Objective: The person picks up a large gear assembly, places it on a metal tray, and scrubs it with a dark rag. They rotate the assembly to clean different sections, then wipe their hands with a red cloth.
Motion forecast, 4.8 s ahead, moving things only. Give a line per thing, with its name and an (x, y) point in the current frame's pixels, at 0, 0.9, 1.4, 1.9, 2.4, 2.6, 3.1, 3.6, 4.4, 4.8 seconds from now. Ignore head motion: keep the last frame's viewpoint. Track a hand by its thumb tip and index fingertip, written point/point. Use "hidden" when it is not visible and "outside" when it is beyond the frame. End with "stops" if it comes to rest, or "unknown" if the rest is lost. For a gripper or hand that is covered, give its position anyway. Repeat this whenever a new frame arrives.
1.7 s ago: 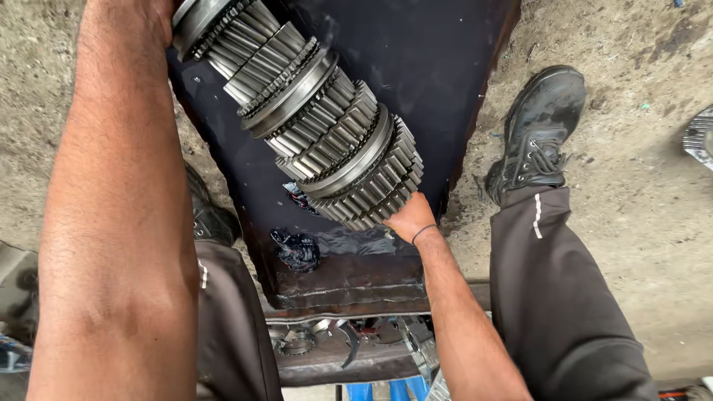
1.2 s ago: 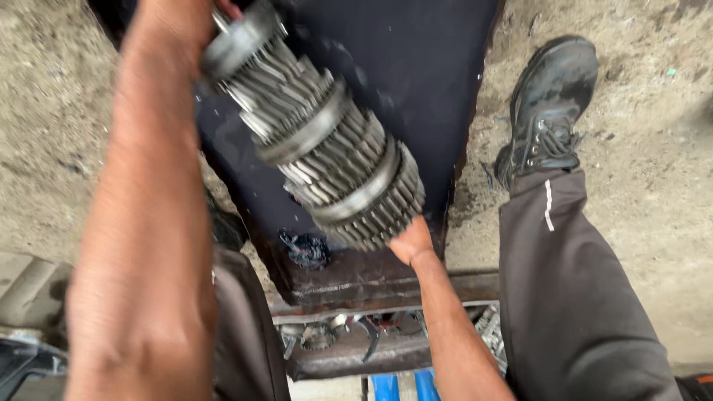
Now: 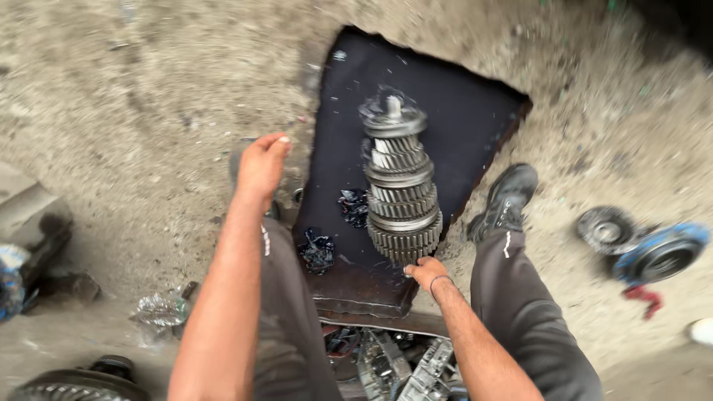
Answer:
large steel gear shaft assembly: (400, 184) (402, 193) (402, 193) (402, 193) (402, 193) (402, 193) (413, 212) (402, 231) (415, 221) (408, 213)
dark wet rag: (353, 207) (353, 207) (353, 207) (353, 207) (353, 207) (353, 207) (358, 236) (352, 235) (431, 272) (370, 259)
left hand: (286, 138)/(286, 134) (33, 217)/(52, 214) outside outside (385, 116)/(383, 100) (414, 146)/(427, 118) (417, 146)/(434, 116) (416, 217)/(439, 194) (410, 260)/(447, 252) (404, 268)/(443, 260)
right hand: (408, 270)/(421, 261) (447, 308)/(451, 288) (296, 314)/(306, 304) (229, 308)/(238, 303) (333, 231)/(354, 236) (335, 200)/(363, 218) (345, 226)/(362, 235) (356, 228)/(366, 232) (452, 283)/(447, 278) (385, 265)/(383, 266)

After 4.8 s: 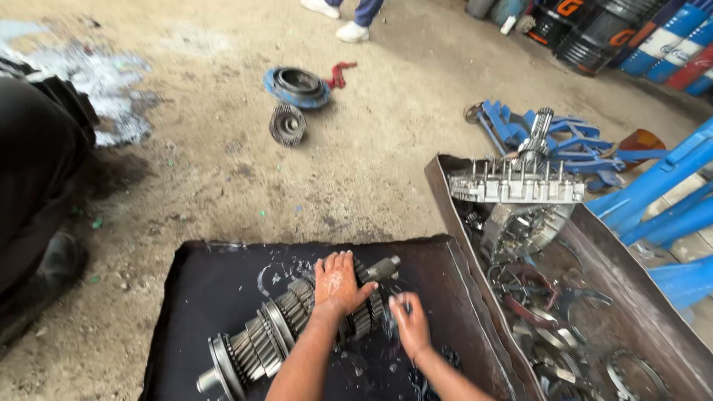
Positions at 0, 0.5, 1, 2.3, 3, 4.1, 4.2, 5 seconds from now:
large steel gear shaft assembly: (299, 320) (314, 309) (322, 302) (322, 302) (327, 301) (332, 309) (322, 308) (326, 299)
dark wet rag: (392, 317) (381, 338) (410, 296) (393, 334) (382, 300) (379, 279) (362, 258) (364, 253)
left hand: (373, 284)/(348, 249) (376, 302)/(353, 255) (375, 302)/(350, 248) (366, 296)/(355, 248) (380, 296)/(359, 247) (380, 265)/(357, 250) (372, 267)/(360, 262) (365, 260)/(349, 248)
right hand: (390, 297)/(394, 297) (370, 349)/(373, 322) (413, 297)/(410, 285) (390, 342)/(391, 315) (387, 304)/(380, 287) (383, 281)/(376, 282) (374, 265)/(368, 255) (366, 254)/(365, 255)

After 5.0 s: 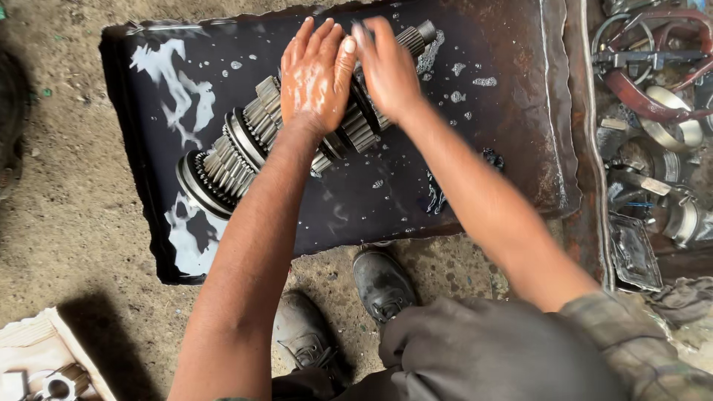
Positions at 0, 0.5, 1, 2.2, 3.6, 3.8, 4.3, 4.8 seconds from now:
dark wet rag: (361, 31) (365, 42) (414, 120) (443, 44) (385, 60) (407, 106) (411, 70) (421, 45)
left hand: (351, 49)/(332, 26) (358, 52)/(348, 40) (357, 53)/(348, 30) (366, 66)/(345, 27) (365, 65)/(346, 34) (365, 66)/(345, 28) stops
right hand: (360, 33)/(364, 34) (368, 44)/(364, 38) (404, 123)/(415, 98) (426, 31)/(433, 38) (388, 68)/(388, 58) (408, 109)/(407, 96) (414, 89)/(425, 59) (440, 16)/(448, 22)

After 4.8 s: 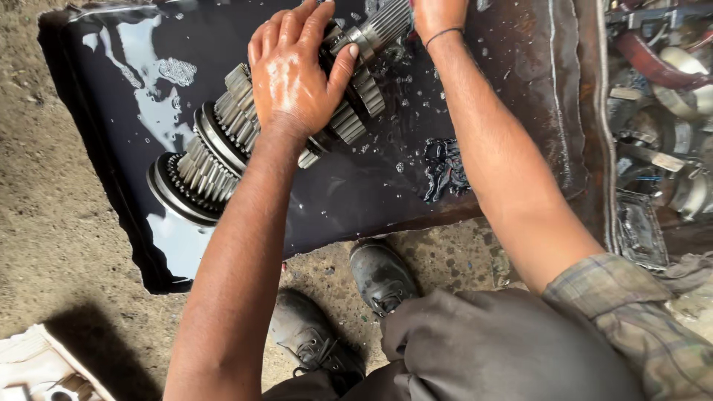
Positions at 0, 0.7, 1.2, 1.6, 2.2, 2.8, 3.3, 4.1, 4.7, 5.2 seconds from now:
dark wet rag: (412, 11) (384, 33) (396, 45) (405, 54) (387, 61) (402, 87) (398, 90) (394, 95) (365, 39) (387, 77)
left hand: (353, 46)/(327, 0) (351, 52)/(324, 10) (352, 51)/(325, 13) (351, 50)/(326, 7) (350, 51)/(326, 9) (350, 48)/(321, 8) (342, 42)/(321, 17) (338, 40)/(319, 10) (340, 40)/(317, 6) (335, 46)/(311, 11)
right hand: outside (382, 48)/(389, 21) unknown

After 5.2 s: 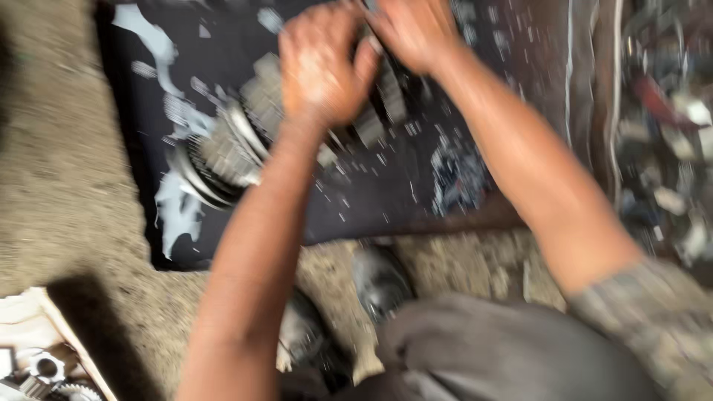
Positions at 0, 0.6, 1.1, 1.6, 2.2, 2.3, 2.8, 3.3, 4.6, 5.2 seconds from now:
large steel gear shaft assembly: (292, 106) (302, 119) (293, 125) (277, 133) (282, 124) (279, 122) (280, 127) (298, 117) (294, 119) (284, 115)
dark wet rag: (413, 86) (426, 119) (433, 119) (389, 57) (329, 30) (334, 35) (402, 137) (394, 150) (324, 62) (404, 149)
left hand: (373, 49)/(356, 15) (375, 52)/(345, 7) (350, 97)/(303, 48) (337, 127)/(287, 86) (296, 88)/(248, 68) (290, 82)/(250, 67) (284, 83)/(251, 73) (287, 58)/(261, 63) (282, 60)/(268, 53) (289, 70)/(278, 59)
right hand: (376, 27)/(385, 23) (404, 136)/(418, 102) (427, 104)/(427, 92) outside (296, 12)/(321, 7) (330, 12)/outside (386, 137)/(396, 126) (384, 172)/(393, 139) (323, 40)/(330, 22) (380, 160)/(391, 135)

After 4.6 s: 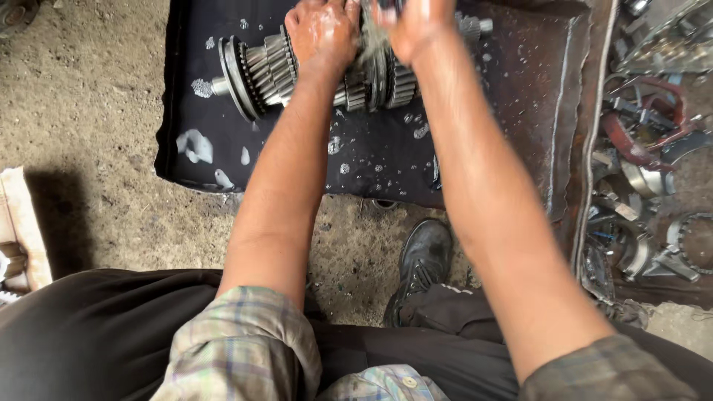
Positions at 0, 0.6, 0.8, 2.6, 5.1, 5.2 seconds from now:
dark wet rag: (390, 9) (421, 125) (407, 128) (362, 39) (383, 33) (382, 38)
right hand: outside (398, 131)/(412, 110) (389, 145)/(398, 125) (366, 53)/(372, 39) (381, 42)/(383, 15) (390, 66)/(382, 31)

